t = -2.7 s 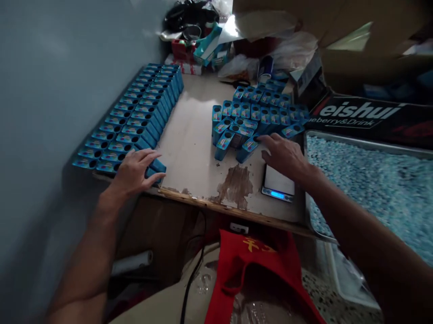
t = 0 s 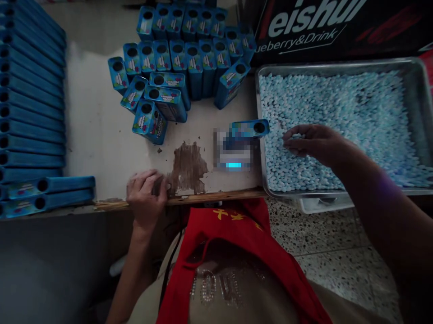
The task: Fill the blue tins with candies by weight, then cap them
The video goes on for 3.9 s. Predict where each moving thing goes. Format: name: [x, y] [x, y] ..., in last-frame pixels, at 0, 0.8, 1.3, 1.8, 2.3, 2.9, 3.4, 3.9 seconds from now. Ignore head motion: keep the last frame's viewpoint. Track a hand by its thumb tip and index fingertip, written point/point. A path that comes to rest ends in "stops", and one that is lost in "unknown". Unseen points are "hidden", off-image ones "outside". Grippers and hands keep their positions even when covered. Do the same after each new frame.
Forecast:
blue candy tin: [248, 131] [248, 131] [290, 107] [244, 121] [241, 139] [241, 139] [241, 139] [156, 130]
handful of blue candies: hidden hidden hidden [279, 132] [284, 141] hidden hidden hidden
left hand: [165, 180]/[163, 177] [232, 151]/[221, 126] [291, 122]/[295, 129] [236, 131]/[225, 115] [219, 151]/[206, 132] [197, 150]/[190, 141] [215, 147]/[207, 134] [162, 140]/[151, 113]

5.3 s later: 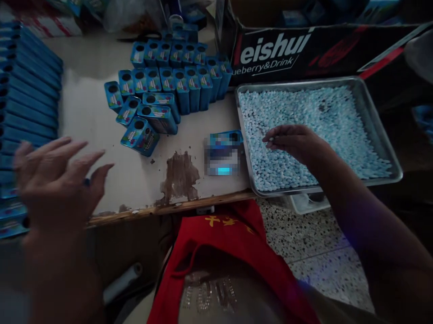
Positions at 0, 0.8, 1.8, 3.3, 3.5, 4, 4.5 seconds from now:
blue candy tin: [225, 141] [225, 141] [261, 114] [227, 147] stops
handful of blue candies: [272, 142] hidden [265, 132] [269, 145] [261, 142] hidden hidden
left hand: [129, 169]/[120, 158] [186, 163]/[187, 150] [254, 122]/[263, 121] [176, 171]/[159, 155] [175, 172]/[164, 159] [170, 171]/[163, 162] [189, 165]/[184, 154]
right hand: [266, 141]/[267, 137] [242, 130]/[240, 133] [268, 101]/[262, 125] [254, 130]/[256, 135] [245, 130]/[252, 136] [233, 137]/[243, 139] [232, 143]/[234, 139]

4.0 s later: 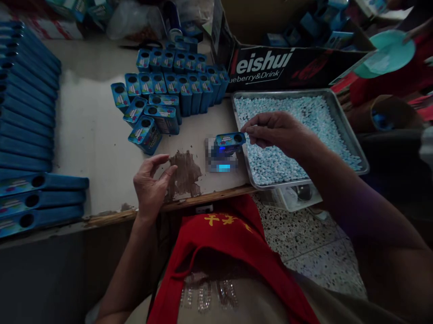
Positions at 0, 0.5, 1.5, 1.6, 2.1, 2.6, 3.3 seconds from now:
handful of blue candies: hidden hidden [278, 143] [279, 143] [268, 138] [240, 137] hidden
left hand: [175, 166]/[168, 158] [193, 161]/[187, 151] [222, 136]/[222, 137] [224, 137]/[226, 137] [238, 152]/[233, 130] [232, 149]/[230, 130] [231, 150]/[233, 133]
right hand: [237, 131]/[245, 134] [234, 138]/[236, 135] [270, 131]/[271, 139] [272, 131]/[272, 138] [260, 129]/[258, 133] [237, 133]/[240, 134] [252, 122]/[255, 127]

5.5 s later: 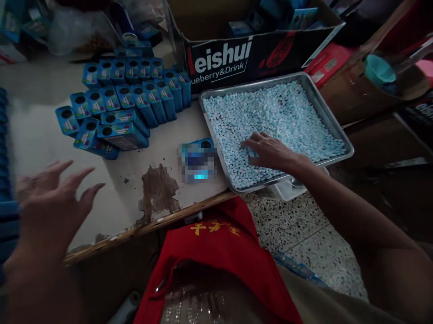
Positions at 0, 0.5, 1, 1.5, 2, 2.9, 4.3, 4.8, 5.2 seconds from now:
handful of blue candies: hidden [252, 140] [235, 134] [210, 143] hidden hidden hidden hidden hidden
left hand: [99, 183]/[96, 167] [128, 180]/[128, 174] [156, 178]/[161, 169] [149, 183]/[154, 172] [149, 184]/[154, 173] [174, 176]/[169, 168] unknown
right hand: [252, 157]/[242, 147] [250, 142]/[251, 136] [225, 146]/[224, 143] [213, 146]/[200, 150] [218, 135]/[214, 131] [273, 163]/[277, 160] [272, 151]/[268, 148] [278, 153]/[268, 151] [277, 157]/[275, 146]

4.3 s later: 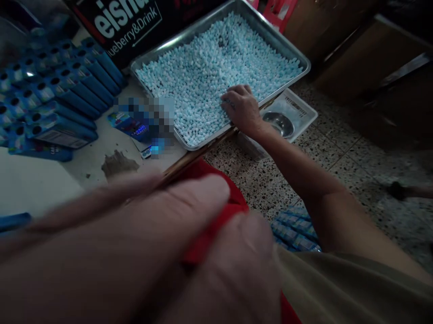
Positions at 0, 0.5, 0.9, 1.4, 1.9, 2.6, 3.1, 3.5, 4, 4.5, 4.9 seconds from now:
handful of blue candies: hidden hidden hidden hidden hidden hidden [225, 76] [218, 83] [206, 95] [153, 102] [166, 96]
right hand: [219, 103]/[218, 102] [220, 101]/[218, 105] [222, 106]/[220, 96] [215, 113]/[214, 94] [202, 111]/[201, 101] [214, 71]/[211, 80] [210, 57]/[222, 66] [203, 76]/[215, 72] [196, 94]/[198, 88] [125, 100]/[148, 101] [108, 115]/[126, 112]

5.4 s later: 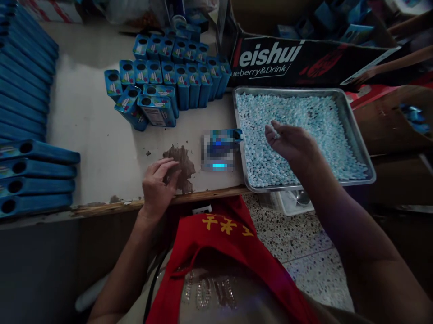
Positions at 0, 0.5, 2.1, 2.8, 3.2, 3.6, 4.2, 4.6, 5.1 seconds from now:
blue candy tin: [225, 140] [225, 140] [25, 107] [56, 149] [53, 146] hidden hidden hidden hidden
blue candy tin: [156, 111] [156, 111] [156, 111] [166, 127] [212, 131] [221, 134] [221, 134] [222, 133] [220, 137]
handful of blue candies: [273, 131] [263, 136] hidden hidden hidden hidden hidden hidden hidden
handful of blue candies: hidden hidden hidden hidden hidden hidden [272, 143] [266, 144] [247, 122]
left hand: [178, 170]/[179, 164] [185, 161]/[185, 153] [43, 111]/[9, 91] [56, 144]/[60, 140] [56, 139]/[58, 136] [135, 152]/[137, 145] [175, 150]/[178, 144] [219, 143]/[212, 123] [216, 146]/[208, 123]
right hand: [267, 125]/[277, 122] [253, 124]/[257, 127] [194, 125]/[190, 122] [170, 127]/[175, 124] [214, 132]/[221, 135] [248, 144]/[247, 127] [264, 147]/[267, 148] [261, 150]/[260, 149] [239, 131]/[236, 130]

